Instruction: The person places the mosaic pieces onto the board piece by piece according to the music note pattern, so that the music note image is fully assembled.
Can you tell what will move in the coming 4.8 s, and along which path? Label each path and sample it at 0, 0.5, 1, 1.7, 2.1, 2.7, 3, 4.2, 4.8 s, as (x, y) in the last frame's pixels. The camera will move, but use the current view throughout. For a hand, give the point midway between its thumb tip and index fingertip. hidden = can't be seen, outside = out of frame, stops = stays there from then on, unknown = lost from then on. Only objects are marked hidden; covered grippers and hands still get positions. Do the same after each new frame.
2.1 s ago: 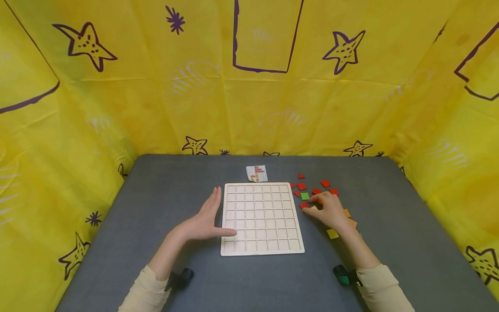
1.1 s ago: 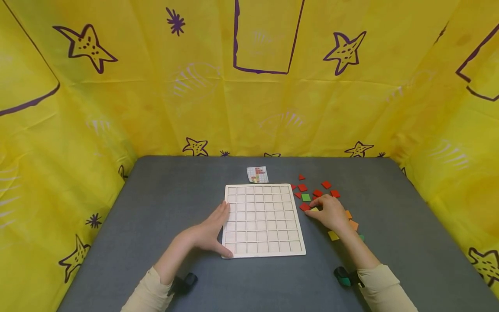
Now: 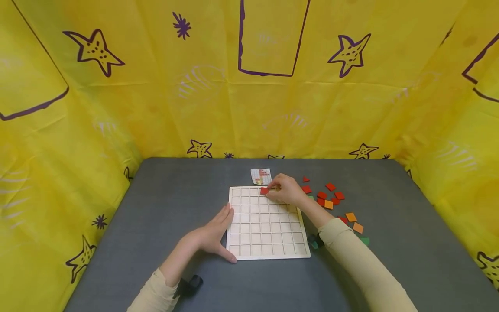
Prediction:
red triangle tile: (306, 179) (306, 179) (306, 179) (305, 179) (303, 176) (274, 189) (271, 191) stops
right hand: (265, 194) (264, 191) (302, 176) (305, 181) (301, 177) (272, 193) (269, 194) (305, 187) (307, 191)

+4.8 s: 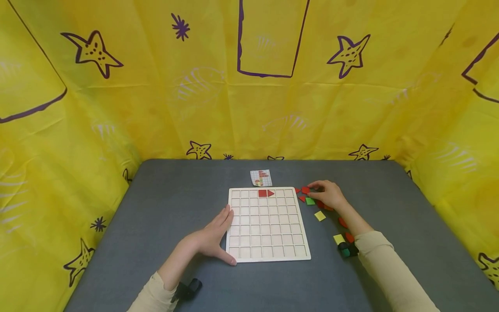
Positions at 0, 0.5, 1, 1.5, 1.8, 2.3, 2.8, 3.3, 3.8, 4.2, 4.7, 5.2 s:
red square tile: (306, 190) (301, 187) (276, 194) (263, 200) stops
red square tile: (322, 196) (322, 196) (322, 196) (322, 196) (322, 196) (321, 196) (321, 196) (318, 193) (288, 195) (274, 200) stops
right hand: (307, 192) (303, 191) (277, 197) (264, 203) (263, 203) (292, 191) (324, 197) (318, 196) (288, 198) (273, 203) (271, 202) (280, 200)

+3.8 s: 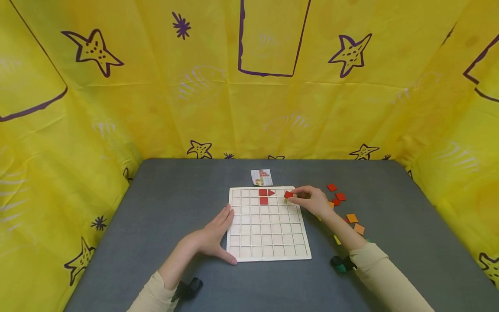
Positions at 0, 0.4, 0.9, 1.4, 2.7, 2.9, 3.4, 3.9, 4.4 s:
red square tile: (288, 195) (274, 200) stops
red triangle tile: (303, 198) (303, 198) (303, 198) (303, 198) (303, 198) (303, 198) (303, 197) (300, 194) (285, 200)
right hand: (288, 198) (273, 202) (271, 201) (281, 200) (302, 197) (303, 198) (302, 199) (299, 197) (283, 201)

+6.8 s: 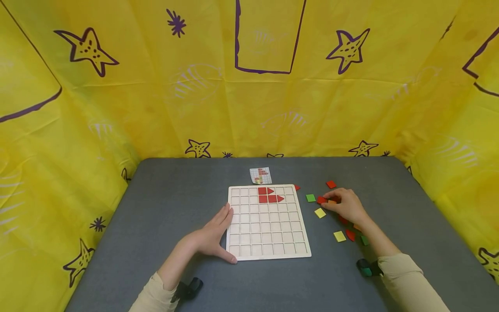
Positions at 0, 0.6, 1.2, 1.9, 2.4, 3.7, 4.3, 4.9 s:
red square tile: (321, 200) (289, 200) (265, 207) stops
red square tile: (340, 194) (340, 194) (340, 194) (340, 194) (340, 194) (339, 193) (318, 189) (278, 205)
right hand: (322, 202) (288, 204) (263, 210) (267, 207) (306, 198) (341, 196) (319, 192) (279, 207)

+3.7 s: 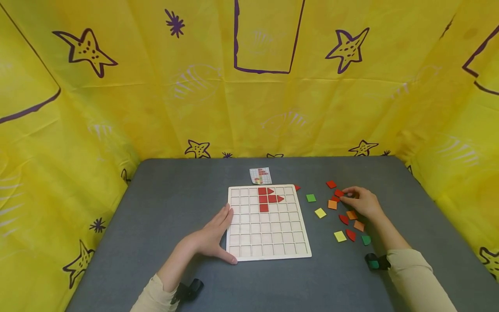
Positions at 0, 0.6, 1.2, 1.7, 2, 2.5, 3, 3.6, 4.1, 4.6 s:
red square tile: (339, 193) (318, 189) (277, 205) (273, 208) stops
red square tile: (331, 185) (331, 185) (331, 185) (331, 185) (331, 185) (331, 184) (332, 184) (330, 185) (311, 189) (287, 205)
right hand: (341, 196) (319, 192) (279, 207) (273, 210) (276, 206) (310, 189) (333, 187) (332, 187) (312, 192) (287, 207)

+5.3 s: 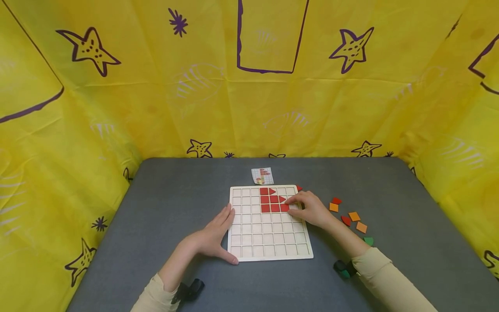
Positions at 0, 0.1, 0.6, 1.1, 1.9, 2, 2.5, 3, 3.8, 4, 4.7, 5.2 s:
red triangle tile: (299, 188) (299, 188) (299, 188) (299, 188) (299, 187) (300, 187) (303, 189) (298, 201) (293, 208) stops
right hand: (284, 209) (284, 210) (292, 203) (309, 198) (297, 189) (297, 190) (301, 191) (297, 203) (296, 205) (308, 202) (336, 211) (333, 210)

